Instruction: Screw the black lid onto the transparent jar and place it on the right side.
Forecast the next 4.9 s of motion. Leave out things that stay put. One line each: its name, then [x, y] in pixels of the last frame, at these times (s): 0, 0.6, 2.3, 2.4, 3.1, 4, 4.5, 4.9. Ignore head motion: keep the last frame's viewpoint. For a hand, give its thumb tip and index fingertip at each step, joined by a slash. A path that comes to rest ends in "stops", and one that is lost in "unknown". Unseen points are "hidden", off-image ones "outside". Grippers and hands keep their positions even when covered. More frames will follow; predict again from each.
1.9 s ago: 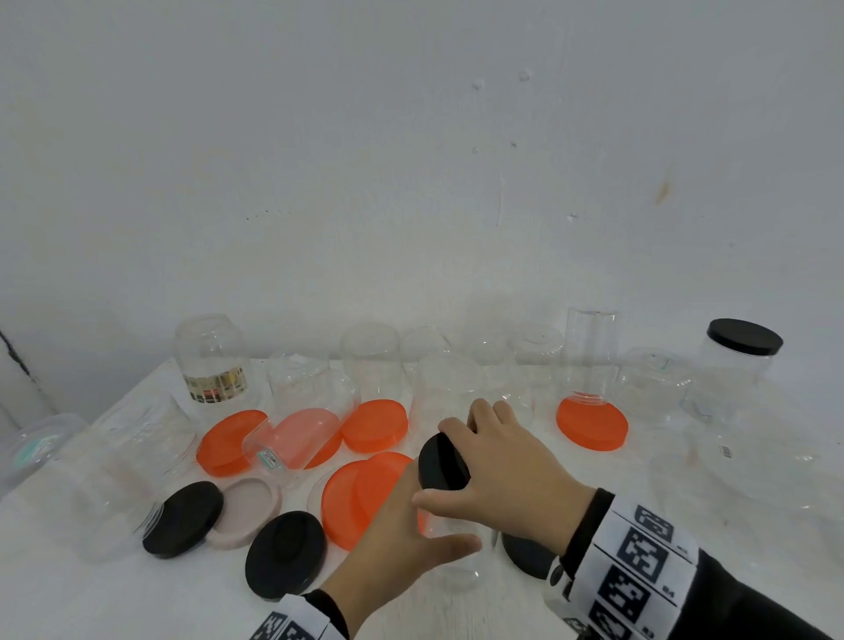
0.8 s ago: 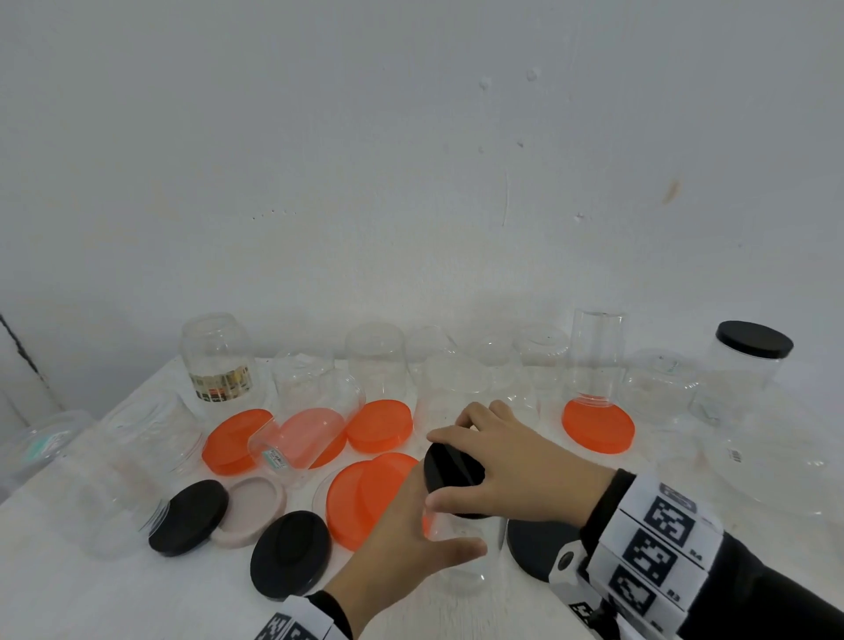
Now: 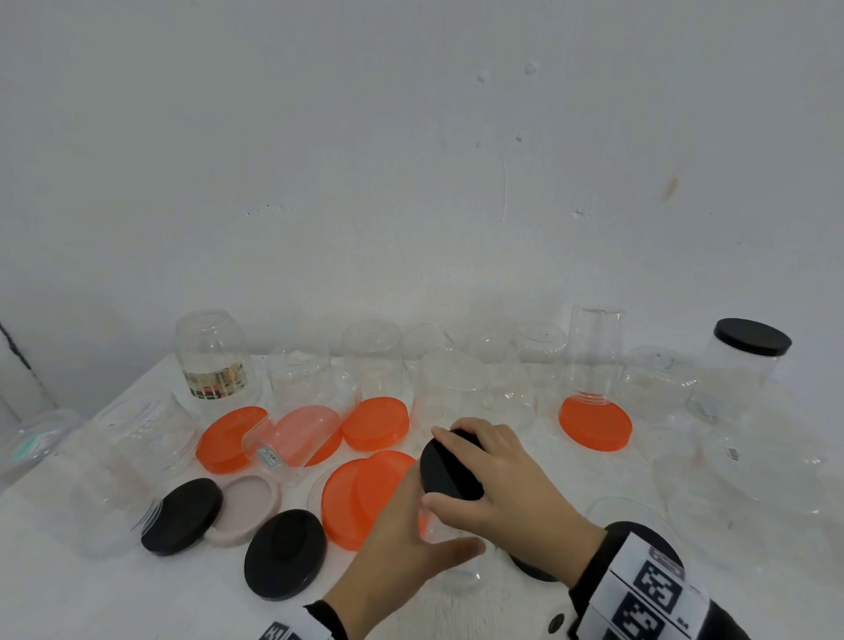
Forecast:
black lid: [452, 467] [541, 503] [834, 361] [838, 361] outside outside stops
tall transparent jar: [458, 541] [499, 550] [810, 408] [813, 408] [824, 401] [831, 409] stops
black lid: [645, 544] [645, 544] [645, 544] [645, 544] [645, 544] [645, 544] [645, 544] [667, 583]
tall transparent jar: hidden outside outside outside outside outside [815, 389] [694, 431]
left hand: [487, 540]/[456, 445] [419, 542]/[409, 461] unknown
right hand: [421, 491]/[421, 420] [510, 544]/[492, 432] [822, 397]/outside [823, 398]/[843, 383] [823, 386]/outside outside [832, 407]/outside [731, 427]/[758, 435]

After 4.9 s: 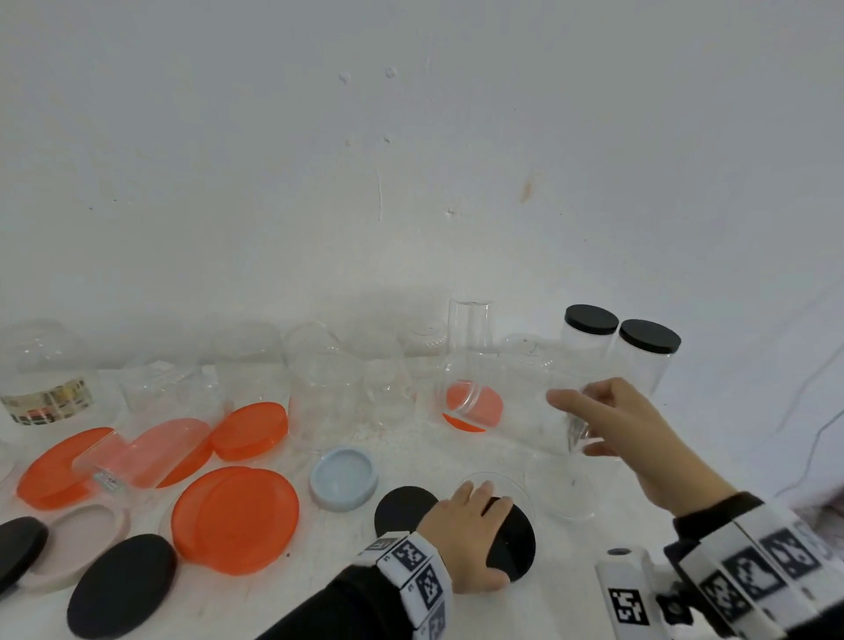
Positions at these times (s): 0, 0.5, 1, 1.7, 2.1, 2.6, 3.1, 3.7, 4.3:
black lid: [509, 541] [456, 505] [308, 401] [297, 424] [335, 443] [364, 457] [357, 459] [347, 467] [352, 467]
tall transparent jar: [514, 402] [502, 410] [398, 470] [351, 490] [361, 502] [356, 528] [349, 534] [338, 537] [345, 535]
left hand: [505, 572]/[508, 493] [477, 546]/[457, 480] [307, 403]/[310, 410] [328, 429]/[305, 402] [359, 468]/[348, 409] [390, 489]/[373, 409] [383, 514]/[339, 392] [379, 532]/[347, 440] [379, 535]/[353, 436]
right hand: [544, 396]/[572, 401] [507, 449]/[515, 448] [402, 551]/[414, 495] [357, 573]/[381, 474] [343, 551]/[355, 451] [340, 552]/[361, 448] [353, 564]/[370, 444] [336, 509]/[305, 426] [358, 509]/[308, 439]

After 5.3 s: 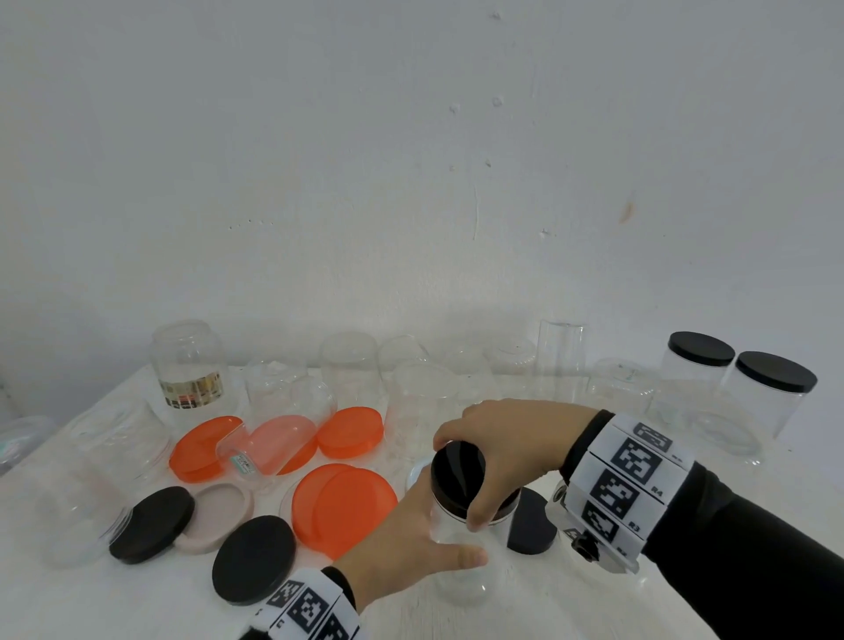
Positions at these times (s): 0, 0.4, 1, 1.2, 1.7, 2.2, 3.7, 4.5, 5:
black lid: [468, 482] [468, 484] [475, 485] [478, 488] [482, 488] stops
tall transparent jar: [467, 549] [467, 550] [473, 549] [475, 551] [477, 553] [480, 555] stops
left hand: [493, 549]/[465, 446] [497, 552]/[471, 449] [498, 546]/[472, 457] [499, 547]/[476, 451] [495, 549]/[471, 451] [508, 554]/[488, 464] [514, 556]/[486, 459] stops
right hand: [460, 525]/[430, 448] [446, 522]/[437, 451] [468, 519]/[434, 451] [494, 518]/[430, 466] [514, 519]/[429, 479] [496, 528]/[432, 479] [479, 536]/[443, 454] [474, 531]/[439, 455] [488, 533]/[432, 460]

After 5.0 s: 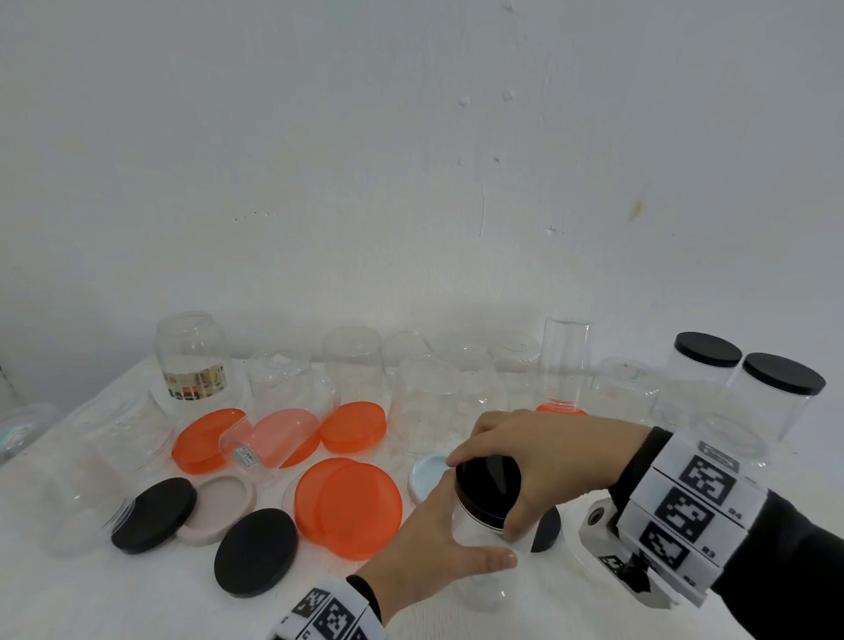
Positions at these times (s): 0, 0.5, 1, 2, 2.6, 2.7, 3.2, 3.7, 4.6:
right hand: [494, 530]/[437, 456] [471, 522]/[450, 442] [466, 520]/[458, 445] [488, 537]/[448, 446] [477, 529]/[453, 446] [489, 530]/[439, 456] [469, 522]/[445, 451] [450, 508]/[445, 449] [466, 523]/[453, 450]

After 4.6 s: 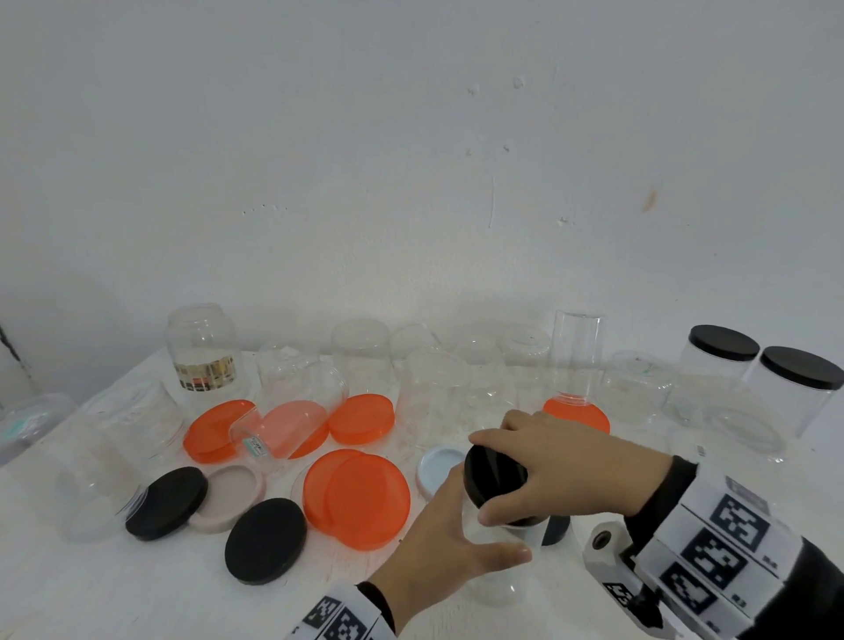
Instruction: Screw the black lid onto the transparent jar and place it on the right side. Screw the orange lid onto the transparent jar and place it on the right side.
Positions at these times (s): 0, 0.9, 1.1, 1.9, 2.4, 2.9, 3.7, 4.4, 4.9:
black lid: [502, 483] [504, 480] [504, 479] [628, 468] outside outside outside stops
tall transparent jar: [501, 550] [502, 548] [502, 550] [569, 541] outside [832, 465] [828, 471] stops
wide transparent jar: [741, 441] [741, 441] [741, 441] [741, 441] [741, 441] [741, 441] [741, 441] [723, 373] [537, 424]
orange lid: [367, 501] [367, 501] [367, 501] [367, 501] [367, 501] [367, 501] [367, 501] [390, 477] [387, 454]
left hand: [536, 548]/[499, 451] [536, 548]/[499, 452] [536, 548]/[500, 455] [453, 554]/[443, 454] [396, 546]/[393, 450] [405, 548]/[394, 445] [410, 528]/[387, 434] [431, 515]/[391, 421] [418, 458]/[379, 408]
right hand: [474, 514]/[462, 442] [481, 515]/[462, 434] [488, 516]/[464, 442] [574, 527]/[553, 443] outside [832, 425]/outside [702, 437]/[721, 406] [702, 397]/[728, 328] [552, 469]/[551, 378]

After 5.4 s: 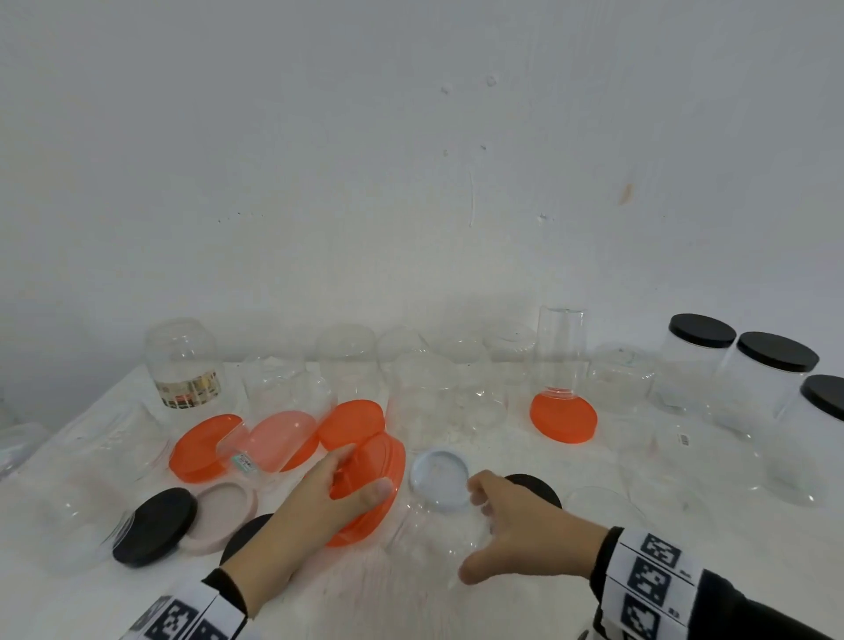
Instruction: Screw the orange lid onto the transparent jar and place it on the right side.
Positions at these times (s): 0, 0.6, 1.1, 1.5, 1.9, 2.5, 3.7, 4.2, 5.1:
wide transparent jar: [442, 534] [443, 524] [447, 540] [445, 551] [417, 555] [419, 557] [422, 562] [422, 566] [424, 573]
orange lid: [369, 478] [409, 489] [446, 498] [444, 506] [424, 515] [427, 525] [428, 531] [429, 531] [433, 538]
left hand: [386, 481]/[359, 431] [434, 501]/[397, 433] [474, 534]/[435, 437] [476, 562]/[424, 436] [439, 595]/[405, 469] [436, 588]/[407, 482] [434, 585]/[411, 476] [430, 589]/[413, 481] [437, 597]/[422, 481]
right hand: [454, 575]/[460, 485] [449, 579]/[456, 479] [441, 584]/[443, 487] [443, 586]/[448, 484] [416, 572]/[401, 455] [408, 570]/[385, 473] [422, 574]/[368, 491] [401, 571]/[397, 469] [443, 580]/[380, 493]

